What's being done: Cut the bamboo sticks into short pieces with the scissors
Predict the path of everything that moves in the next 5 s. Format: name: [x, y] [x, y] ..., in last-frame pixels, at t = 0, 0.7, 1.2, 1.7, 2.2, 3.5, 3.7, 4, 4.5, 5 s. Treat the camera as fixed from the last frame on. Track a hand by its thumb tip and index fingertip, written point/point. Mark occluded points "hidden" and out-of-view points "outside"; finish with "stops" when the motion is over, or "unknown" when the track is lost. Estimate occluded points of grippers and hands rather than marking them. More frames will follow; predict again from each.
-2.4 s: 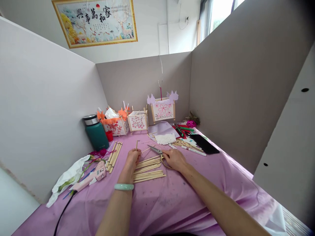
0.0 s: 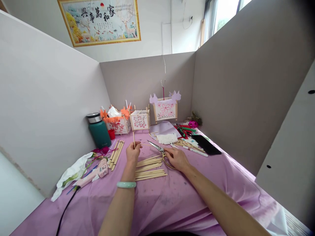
metal scissors with gold handles: [162, 150] [162, 151] [163, 145] [167, 153] [165, 144] [161, 150] stops
bamboo stick: hidden hidden [142, 147] [141, 154] stops
right hand: [167, 152]/[164, 149] [167, 153]/[163, 150] [167, 151]/[164, 145] [171, 150]/[169, 149] [171, 150]/[168, 143] [163, 157]/[162, 147] [163, 156]/[162, 148] [162, 156]/[162, 149] [163, 156]/[163, 147] [161, 158]/[163, 148]

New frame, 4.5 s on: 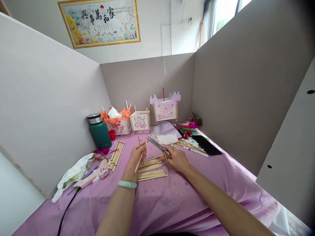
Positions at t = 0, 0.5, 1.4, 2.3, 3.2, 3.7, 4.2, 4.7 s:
right hand: [163, 156]/[164, 148] [161, 158]/[164, 148] [161, 158]/[164, 153] [161, 157]/[163, 151] [162, 157]/[165, 156] [161, 159]/[164, 149] [161, 158]/[164, 154] [161, 159]/[164, 149]

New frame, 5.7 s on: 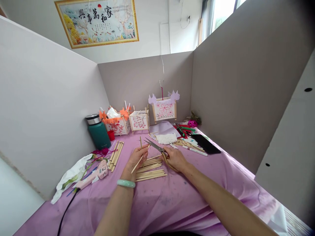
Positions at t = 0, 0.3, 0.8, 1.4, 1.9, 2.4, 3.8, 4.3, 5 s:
bamboo stick: [140, 159] [141, 159] [141, 159] [141, 157] [141, 158] [141, 158] [141, 158] [141, 158] [142, 150]

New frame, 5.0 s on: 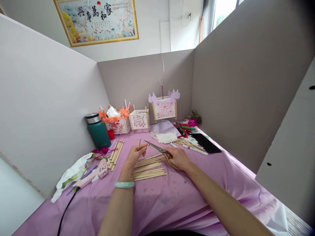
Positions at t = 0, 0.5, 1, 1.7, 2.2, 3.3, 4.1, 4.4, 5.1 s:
metal scissors with gold handles: [162, 151] [162, 150] [161, 150] [162, 151] [162, 151] [169, 138] [165, 144] [166, 145] [173, 145]
bamboo stick: [142, 149] [140, 148] [140, 149] [140, 148] [141, 149] [133, 142] [134, 149] [138, 148] [151, 151]
bamboo stick: [139, 145] [137, 144] [136, 144] hidden hidden hidden hidden [133, 147] [151, 149]
left hand: [148, 147]/[149, 145] [148, 146]/[147, 142] [147, 146]/[148, 145] [147, 146]/[143, 153] [145, 146]/[145, 152] [135, 140]/[137, 141] [137, 142]/[136, 142] [144, 145]/[143, 146] [150, 152]/[149, 152]
right hand: [162, 158]/[165, 155] [161, 158]/[163, 149] [161, 157]/[162, 149] [162, 159]/[163, 150] [162, 160]/[163, 151] [165, 147]/[167, 139] [170, 151]/[168, 143] [170, 151]/[169, 143] [178, 147]/[176, 145]

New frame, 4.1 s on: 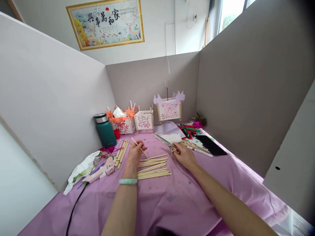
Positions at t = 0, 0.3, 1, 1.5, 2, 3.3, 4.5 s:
metal scissors with gold handles: [170, 145] [171, 146] [178, 146] stops
bamboo stick: [140, 148] [143, 148] [156, 151] hidden hidden hidden hidden
bamboo stick: hidden [139, 147] [156, 149] hidden hidden hidden hidden
bunch of short bamboo sticks: [154, 167] [154, 167] [154, 167] [154, 169] [155, 166] [143, 150] [145, 150]
left hand: [143, 142]/[142, 142] [150, 145]/[149, 146] [155, 152]/[154, 152] [156, 178]/[158, 156] [155, 172]/[157, 164] [149, 137]/[144, 137] [152, 140]/[149, 142]
right hand: [175, 152]/[173, 144] [175, 151]/[173, 144] [183, 149]/[181, 146] [181, 148]/[179, 147] [180, 149]/[178, 149] stops

